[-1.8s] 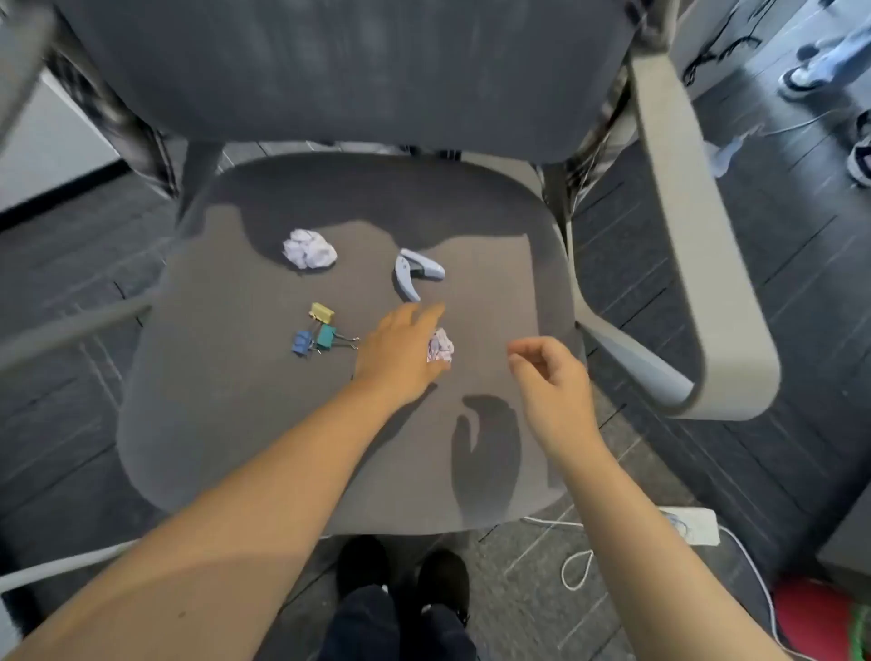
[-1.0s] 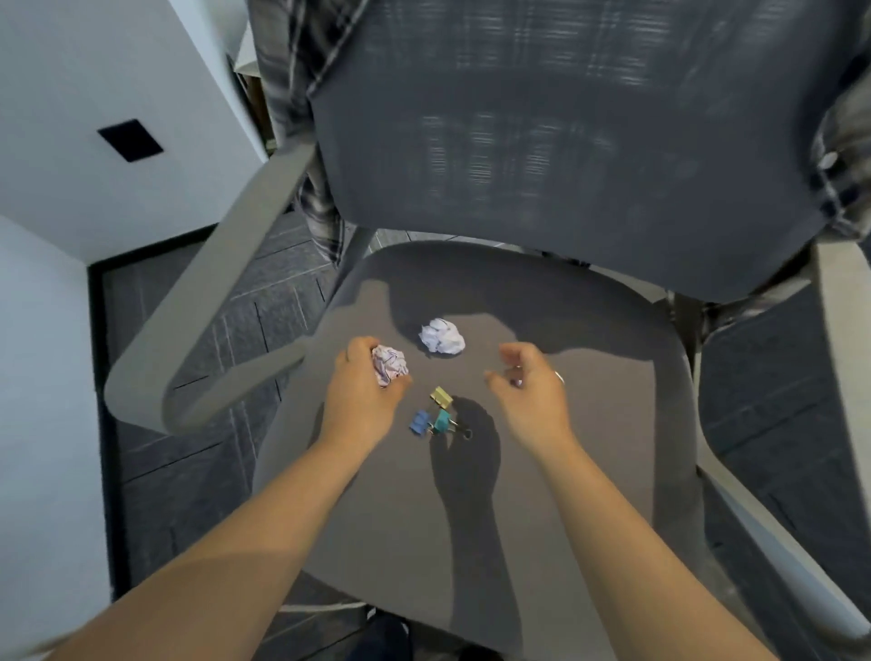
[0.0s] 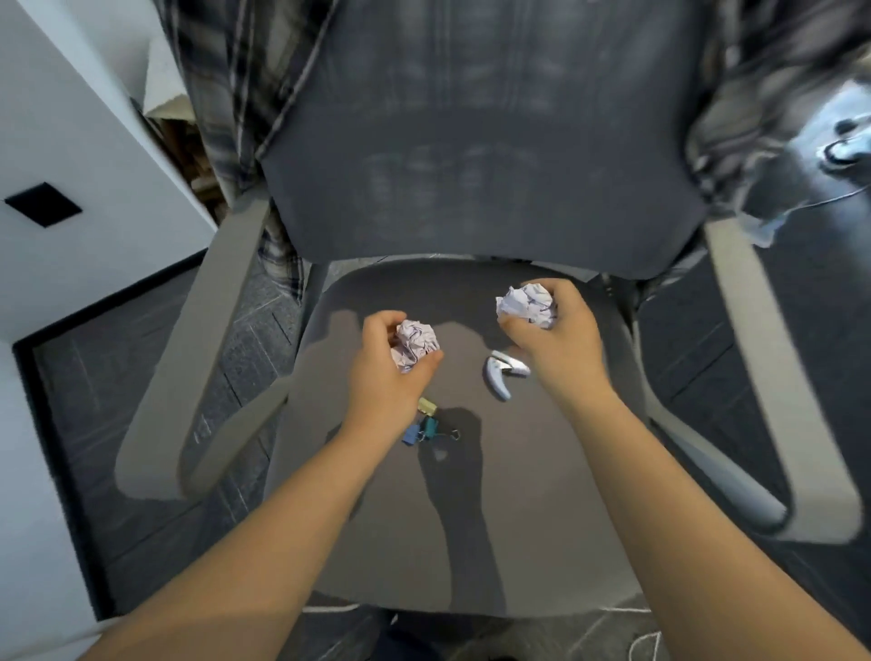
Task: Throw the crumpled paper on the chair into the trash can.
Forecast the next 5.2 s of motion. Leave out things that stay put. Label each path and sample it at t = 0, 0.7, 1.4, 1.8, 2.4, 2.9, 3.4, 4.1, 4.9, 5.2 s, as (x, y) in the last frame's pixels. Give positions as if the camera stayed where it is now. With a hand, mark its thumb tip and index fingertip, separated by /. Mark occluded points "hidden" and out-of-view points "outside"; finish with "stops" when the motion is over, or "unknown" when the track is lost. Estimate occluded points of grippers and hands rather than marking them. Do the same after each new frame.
crumpled paper ball: (415, 343) outside hidden outside outside hidden hidden hidden hidden hidden
crumpled paper ball: (527, 305) outside hidden outside outside outside hidden hidden hidden hidden
left hand: (435, 350)/(407, 312) outside unknown
right hand: (502, 313)/(514, 292) outside unknown

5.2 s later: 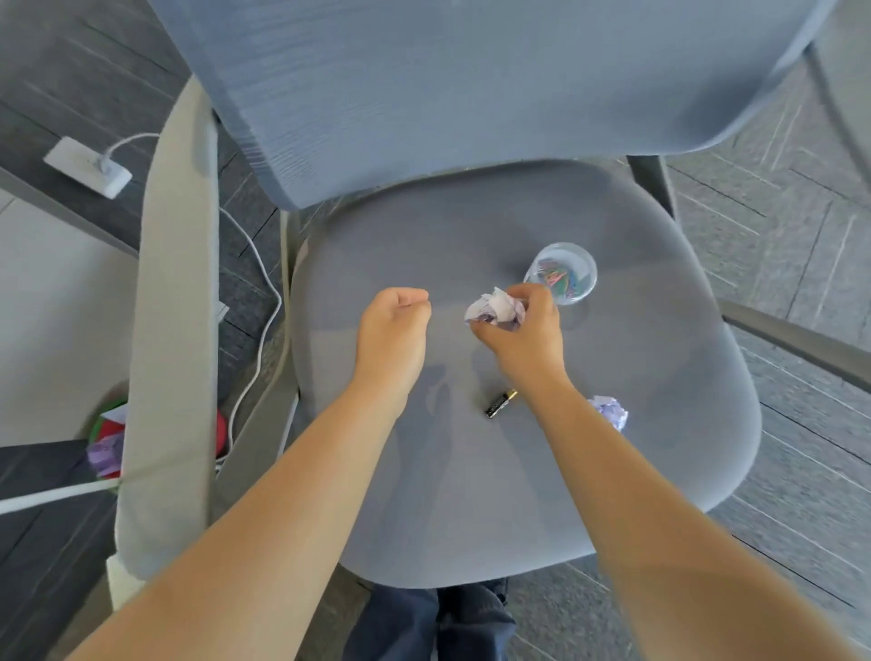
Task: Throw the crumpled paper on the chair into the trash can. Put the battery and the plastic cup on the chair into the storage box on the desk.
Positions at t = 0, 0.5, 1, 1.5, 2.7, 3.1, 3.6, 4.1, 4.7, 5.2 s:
crumpled paper ball: (495, 309) (753, 433) (756, 458) (814, 420) outside hidden hidden hidden hidden hidden
crumpled paper ball: (608, 413) (608, 413) (628, 432) (528, 479) outside outside hidden hidden hidden hidden
left hand: (418, 302)/(429, 290) (610, 390)/(587, 364) (629, 439)/(625, 439) (591, 436)/(591, 503) outside outside outside outside (474, 363)/(461, 341) (495, 386)/(484, 381)
right hand: (474, 318)/(503, 287) (722, 428)/(746, 404) (725, 451)/(753, 431) (750, 382)/(792, 398) outside outside outside outside (592, 312)/(591, 336) (590, 320)/(597, 302)

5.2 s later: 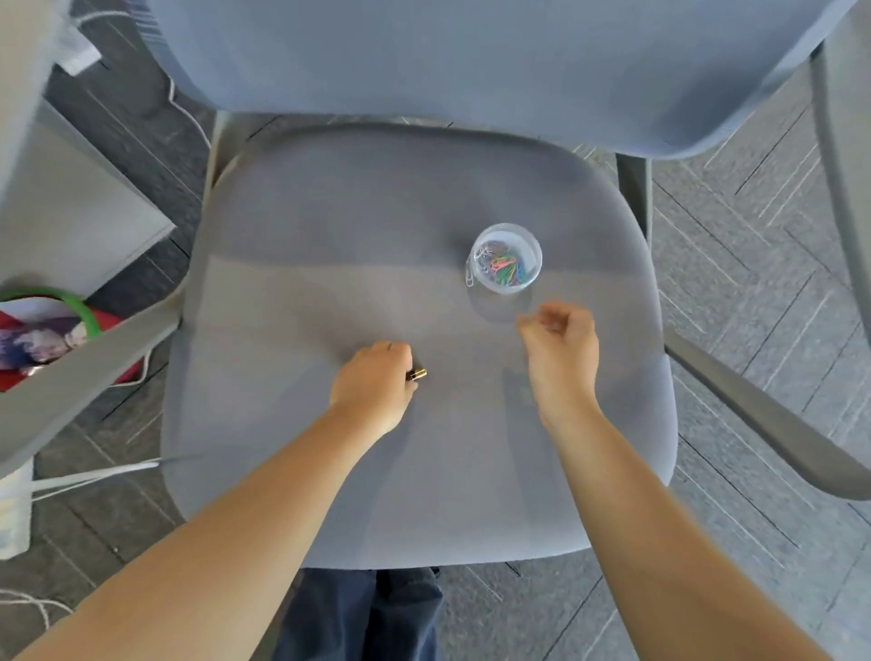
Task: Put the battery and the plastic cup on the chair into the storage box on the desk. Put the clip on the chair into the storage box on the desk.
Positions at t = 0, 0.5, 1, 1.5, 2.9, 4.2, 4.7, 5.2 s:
black and gold battery: (414, 375) (407, 256) (74, 10) hidden hidden hidden hidden hidden
clear plastic cup of paper clips: (504, 260) (498, 256) (408, 8) hidden hidden hidden hidden hidden
left hand: (409, 365)/(401, 358) (411, 258)/(407, 258) outside unknown
right hand: (521, 314)/(536, 298) (461, 264)/(536, 231) outside unknown

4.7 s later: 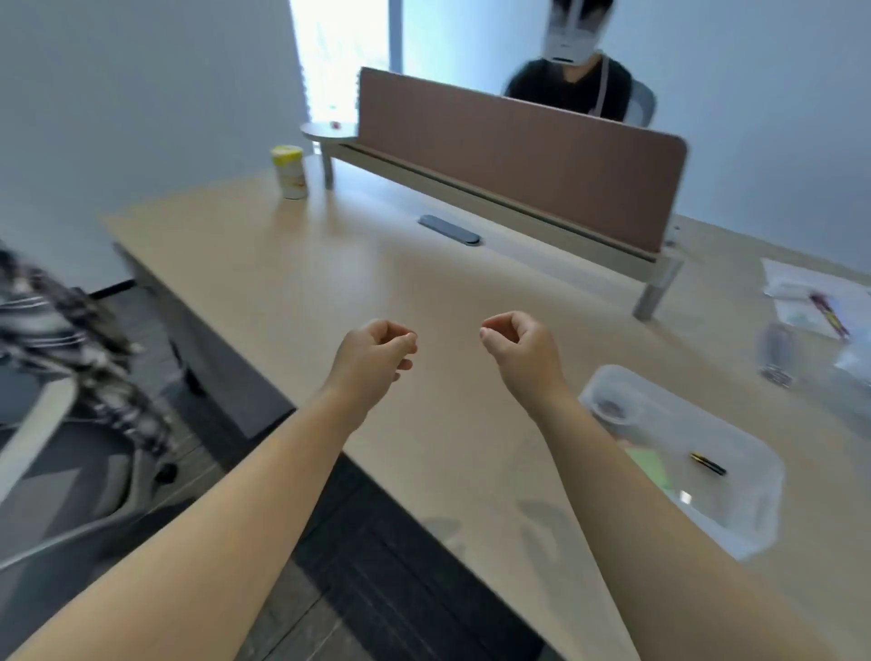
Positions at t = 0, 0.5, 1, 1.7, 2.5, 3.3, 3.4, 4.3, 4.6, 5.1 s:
bunch of colored binder clips: hidden outside outside outside outside outside outside (25, 612) outside outside
pale lavender staple remover: hidden hidden outside outside outside outside outside outside (126, 582) (591, 544)
left hand: (412, 331)/(420, 339) outside outside outside outside outside outside outside (168, 574)/(141, 594) (594, 536)/(596, 520)
right hand: (481, 325)/(477, 325) outside outside outside outside outside outside (73, 549)/(69, 570) outside outside

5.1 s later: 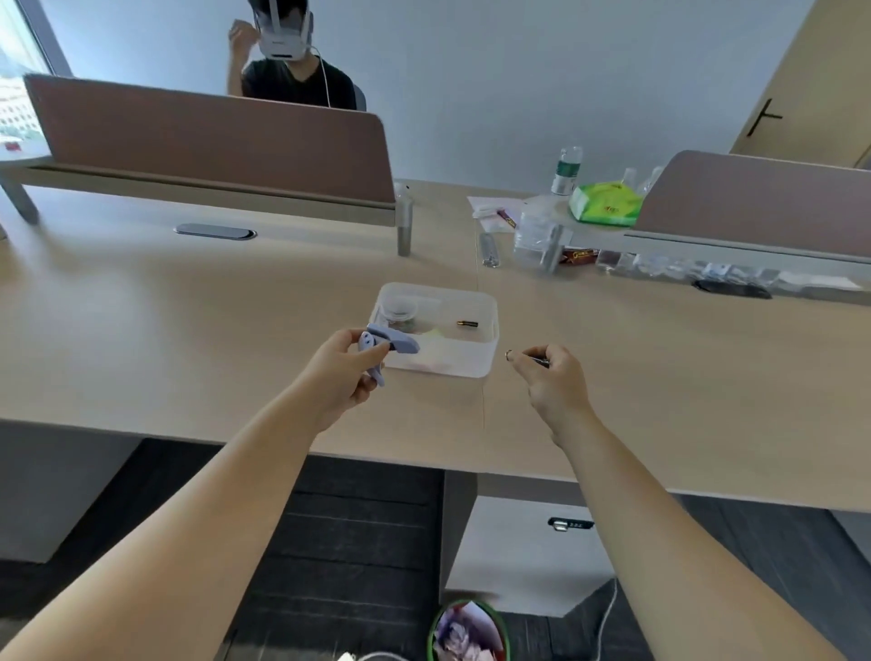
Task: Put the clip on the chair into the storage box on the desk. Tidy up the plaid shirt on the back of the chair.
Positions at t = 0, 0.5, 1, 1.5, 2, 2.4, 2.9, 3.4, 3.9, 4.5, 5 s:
bunch of colored binder clips: (533, 360) (489, 303) (453, 315) (448, 325) (448, 325) (448, 325) hidden hidden hidden hidden hidden
pale lavender staple remover: (384, 346) (415, 284) (425, 296) (425, 341) (426, 314) hidden hidden hidden hidden hidden hidden
left hand: (384, 341)/(385, 338) (409, 273)/(413, 269) (426, 289)/(428, 278) (427, 323)/(429, 316) (378, 271)/(382, 274) (94, 409)/(112, 409) unknown
right hand: (507, 348)/(518, 359) (472, 300)/(479, 305) (453, 317)/(461, 305) (468, 297)/(472, 288) (432, 274)/(428, 274) (219, 363)/(216, 365) unknown

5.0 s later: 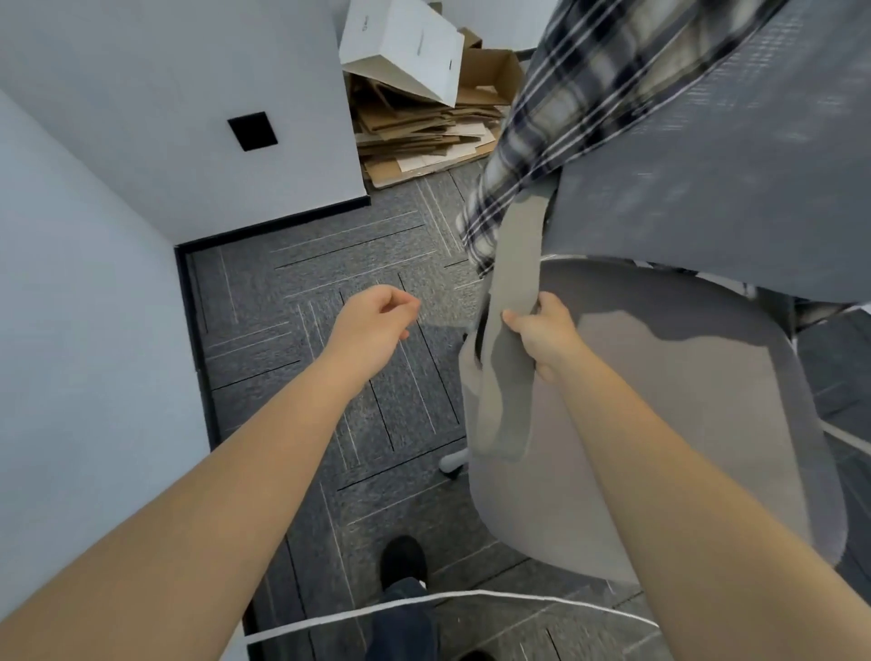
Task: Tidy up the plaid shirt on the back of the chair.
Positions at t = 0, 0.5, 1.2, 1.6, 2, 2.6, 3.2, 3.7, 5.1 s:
gray office chair: (660, 300) (661, 315) (676, 337) (636, 335) (670, 429) (731, 492) (799, 509) outside outside
plaid shirt: (612, 82) (612, 82) (585, 225) (585, 244) (683, 424) (859, 569) outside outside outside
left hand: (414, 297)/(424, 306) (435, 413)/(460, 422) unknown
right hand: (504, 313)/(516, 303) (570, 409)/(583, 381) unknown

